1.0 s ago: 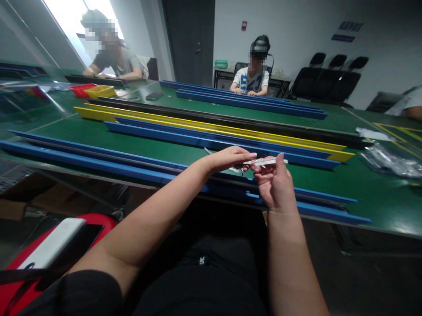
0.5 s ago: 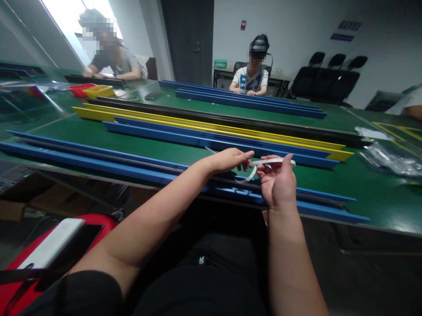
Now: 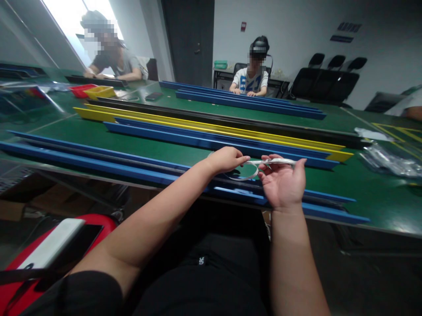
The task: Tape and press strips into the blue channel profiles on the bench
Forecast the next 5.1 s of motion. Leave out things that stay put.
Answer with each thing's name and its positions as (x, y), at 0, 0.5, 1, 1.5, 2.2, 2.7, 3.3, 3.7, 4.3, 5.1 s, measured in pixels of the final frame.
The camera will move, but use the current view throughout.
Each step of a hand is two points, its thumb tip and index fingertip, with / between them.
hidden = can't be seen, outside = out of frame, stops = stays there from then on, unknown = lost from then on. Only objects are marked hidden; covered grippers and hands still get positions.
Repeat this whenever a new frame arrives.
white tape roll: (280, 162) (301, 163) (298, 161) (270, 158) (269, 162) (261, 159) (256, 147) (242, 135) (242, 138) (251, 162)
left hand: (251, 158)/(240, 167) (244, 159)/(238, 164) (251, 161)/(254, 154) (254, 166)/(256, 164) (259, 167)/(256, 166) (258, 161)/(252, 162) (246, 136)/(246, 143) (247, 137)/(246, 136) (254, 148)/(246, 143) (257, 156)/(254, 159)
right hand: (310, 157)/(275, 158) (338, 162)/(299, 160) (333, 158)/(294, 155) (286, 158)/(268, 152) (264, 160)/(256, 157) (280, 160)/(270, 162) (305, 164)/(306, 169) (254, 173)/(254, 156) (269, 162)/(263, 163) (303, 163)/(297, 161)

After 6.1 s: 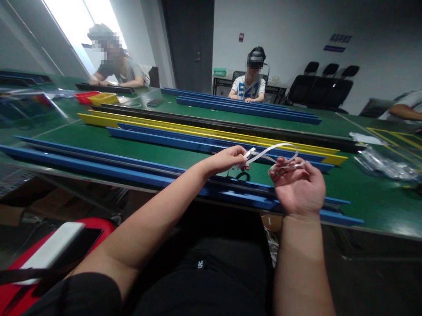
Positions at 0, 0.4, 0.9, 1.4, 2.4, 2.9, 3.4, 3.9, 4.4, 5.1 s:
white tape roll: (245, 157) (243, 157) (245, 156) (243, 156) (229, 135) (226, 130) (229, 134) (236, 139) (232, 136) (232, 136)
left hand: (249, 161)/(248, 159) (248, 148)/(242, 155) (244, 152)/(242, 154) (248, 147)/(238, 154) (215, 122)/(218, 135) (215, 125)/(220, 129) (227, 129)/(230, 130) (235, 134)/(239, 137) (232, 132)/(234, 134) (239, 140)/(235, 133)
right hand: (307, 163)/(297, 165) (299, 164)/(294, 163) (305, 164)/(303, 169) (317, 168)/(317, 171) (362, 189)/(358, 191) (347, 179)/(345, 177) unknown

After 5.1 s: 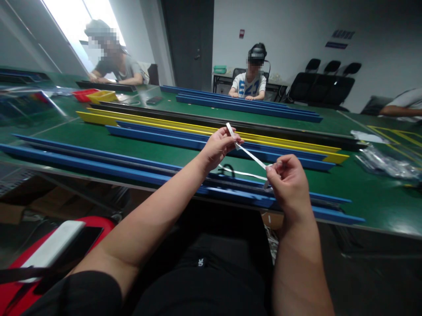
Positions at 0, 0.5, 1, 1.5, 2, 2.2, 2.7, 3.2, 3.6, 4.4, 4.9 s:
white tape roll: (232, 133) (233, 133) (231, 133) (233, 133) (231, 133) (231, 132) (230, 132) (227, 130) (214, 126) (191, 126) (192, 126)
left hand: (240, 138)/(235, 131) (242, 141)/(236, 131) (240, 139)/(235, 131) (243, 139)/(236, 133) (240, 137)/(235, 131) (241, 137)/(235, 131) (239, 144)/(232, 129) (237, 140)/(228, 128) (225, 130)/(217, 126) (203, 125)/(192, 125) (203, 126)/(193, 125)
right hand: (266, 168)/(276, 166) (274, 169)/(284, 167) (282, 177)/(288, 165) (277, 164)/(273, 175) (287, 168)/(275, 184) (266, 164)/(273, 182) (263, 167)/(271, 174) (266, 168)/(273, 168) (276, 171)/(282, 173) (357, 173)/(346, 179) (375, 170)/(362, 180)

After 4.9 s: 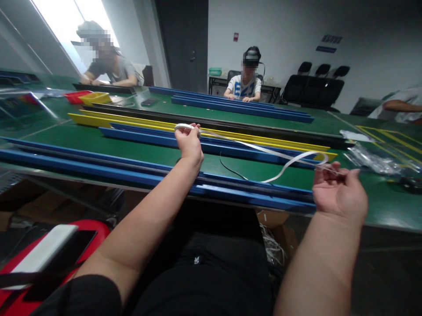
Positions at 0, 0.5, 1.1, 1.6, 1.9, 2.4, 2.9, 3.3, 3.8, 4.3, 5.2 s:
white tape roll: (186, 127) (193, 128) (194, 126) (194, 126) (204, 128) (209, 129) (210, 129) (211, 130) (215, 130) (218, 131) (193, 135)
left hand: (197, 126)/(187, 126) (203, 126)/(193, 125) (204, 126)/(195, 124) (205, 127)/(195, 123) (209, 128)/(202, 124) (214, 131)/(208, 125) (215, 130)/(209, 125) (214, 132)/(210, 126) (205, 128)/(204, 131) (206, 125)/(205, 130) (187, 126)/(188, 131)
right hand: (357, 166)/(346, 176) (297, 166)/(289, 158) (274, 175)/(271, 166) (276, 177)/(271, 169) (264, 177)/(272, 175) (266, 167)/(278, 176) (272, 162)/(282, 173) (269, 168)/(279, 178) (223, 200)/(209, 198) (215, 187)/(216, 182) (282, 174)/(282, 173)

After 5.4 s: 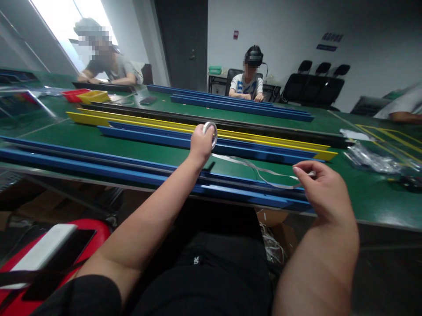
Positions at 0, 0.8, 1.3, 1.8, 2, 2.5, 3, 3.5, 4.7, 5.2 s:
white tape roll: (210, 134) (190, 135) (189, 135) (190, 136) (191, 135) (190, 135) (190, 135) (191, 134) stops
left hand: (212, 126)/(208, 131) (182, 124)/(187, 129) (178, 127)/(183, 129) (177, 125)/(185, 129) (176, 123)/(185, 129) (175, 122)/(183, 129) (176, 124)/(183, 128) (182, 124)/(185, 129) (188, 121)/(189, 124) (186, 123)/(185, 127)
right hand: (295, 169)/(294, 169) (322, 172)/(317, 165) (338, 167)/(340, 163) (330, 161)/(326, 163) (294, 172)/(289, 167) (291, 172)/(289, 165) (319, 161)/(319, 161) (335, 163)/(337, 161) (278, 184)/(278, 189) (273, 190)/(288, 196)

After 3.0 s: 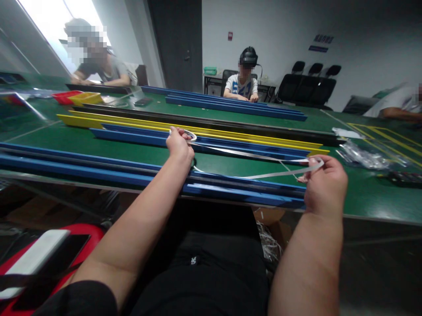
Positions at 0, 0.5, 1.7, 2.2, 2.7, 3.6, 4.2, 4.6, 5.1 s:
white tape roll: (185, 136) (186, 135) (187, 132) (186, 133) (186, 134) (184, 135) (185, 134) (195, 136) (206, 134)
left hand: (170, 125)/(178, 129) (177, 125)/(179, 130) (182, 122)/(184, 125) (181, 123)/(180, 128) (178, 125)/(177, 130) (177, 126)/(175, 132) (177, 126)/(176, 131) (192, 123)/(190, 126) (211, 125)/(211, 126)
right hand: (310, 158)/(311, 159) (325, 160)/(326, 159) (272, 182)/(273, 188) (267, 188)/(282, 193) (269, 188)/(266, 185) (283, 185)/(277, 181) (284, 179)/(278, 184) (281, 165)/(291, 179) (303, 160)/(304, 169)

